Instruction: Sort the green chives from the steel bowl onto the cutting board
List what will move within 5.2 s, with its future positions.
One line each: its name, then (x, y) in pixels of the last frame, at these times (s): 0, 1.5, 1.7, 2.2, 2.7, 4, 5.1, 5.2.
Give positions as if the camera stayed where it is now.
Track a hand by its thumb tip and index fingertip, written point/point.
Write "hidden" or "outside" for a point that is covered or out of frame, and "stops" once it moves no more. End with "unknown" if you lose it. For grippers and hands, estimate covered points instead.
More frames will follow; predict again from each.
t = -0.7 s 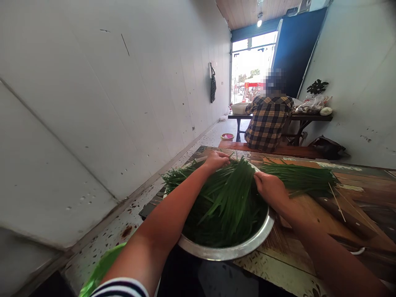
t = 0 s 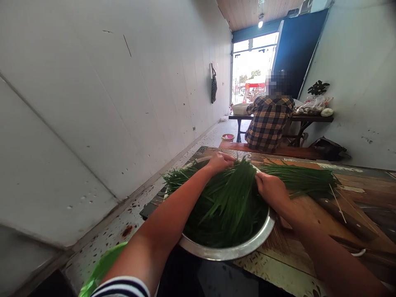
left hand: (236, 165)/(237, 162) (230, 159)/(230, 161) (229, 158)/(230, 161) (234, 163)/(236, 163) (221, 166)/(221, 166) (229, 159)/(229, 160) (221, 166)/(221, 166) (223, 166)/(222, 166)

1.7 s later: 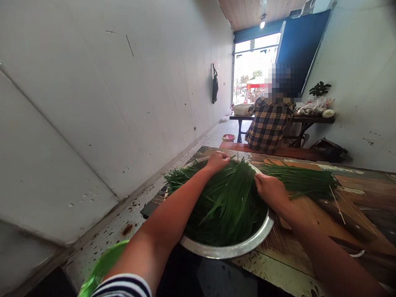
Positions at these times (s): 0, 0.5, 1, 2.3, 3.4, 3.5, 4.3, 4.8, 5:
left hand: (229, 159)/(230, 161) (234, 163)/(236, 163) (222, 166)/(221, 166) (229, 159)/(229, 160) (221, 166)/(221, 166) (223, 166)/(222, 166) (226, 163)/(225, 163) (228, 162)/(228, 160) (229, 160)/(228, 160)

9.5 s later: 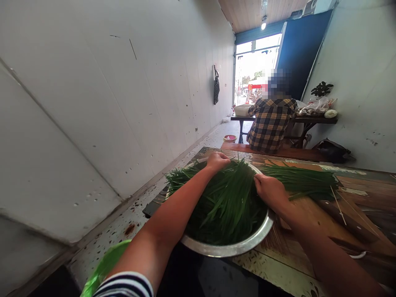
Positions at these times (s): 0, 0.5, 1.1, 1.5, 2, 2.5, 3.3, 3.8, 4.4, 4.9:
left hand: (230, 161)/(229, 161) (230, 162)/(230, 160) (224, 166)/(223, 166) (226, 162)/(227, 161) (228, 162)/(231, 159) (232, 164)/(234, 164) (225, 169)/(226, 168) (225, 159)/(226, 159) (230, 160)/(230, 161) (230, 160)/(231, 160)

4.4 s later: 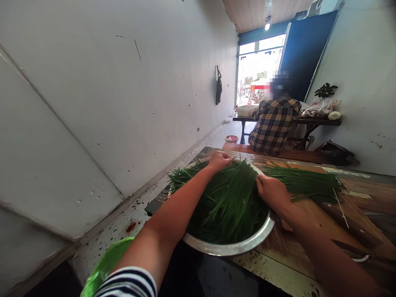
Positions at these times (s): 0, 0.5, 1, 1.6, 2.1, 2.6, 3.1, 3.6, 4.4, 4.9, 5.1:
left hand: (232, 160)/(232, 161) (232, 160)/(233, 160) (228, 166)/(227, 166) (228, 161)/(230, 162) (234, 160)/(233, 162) (234, 160)/(234, 162) (236, 160)/(233, 161) (233, 163)/(235, 162) (220, 166)/(222, 166) (220, 170)/(220, 169) (221, 165)/(220, 164)

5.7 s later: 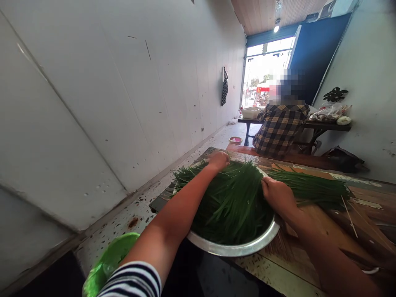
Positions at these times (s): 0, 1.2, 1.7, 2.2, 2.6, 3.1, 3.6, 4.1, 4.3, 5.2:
left hand: (229, 167)/(229, 167) (233, 163)/(233, 163) (237, 162)/(237, 163) (237, 163)/(238, 162) (232, 166)/(233, 165) (226, 173)/(228, 172) (232, 165)/(231, 164) (237, 164)/(236, 163) (237, 163)/(237, 162) (229, 168)/(228, 167)

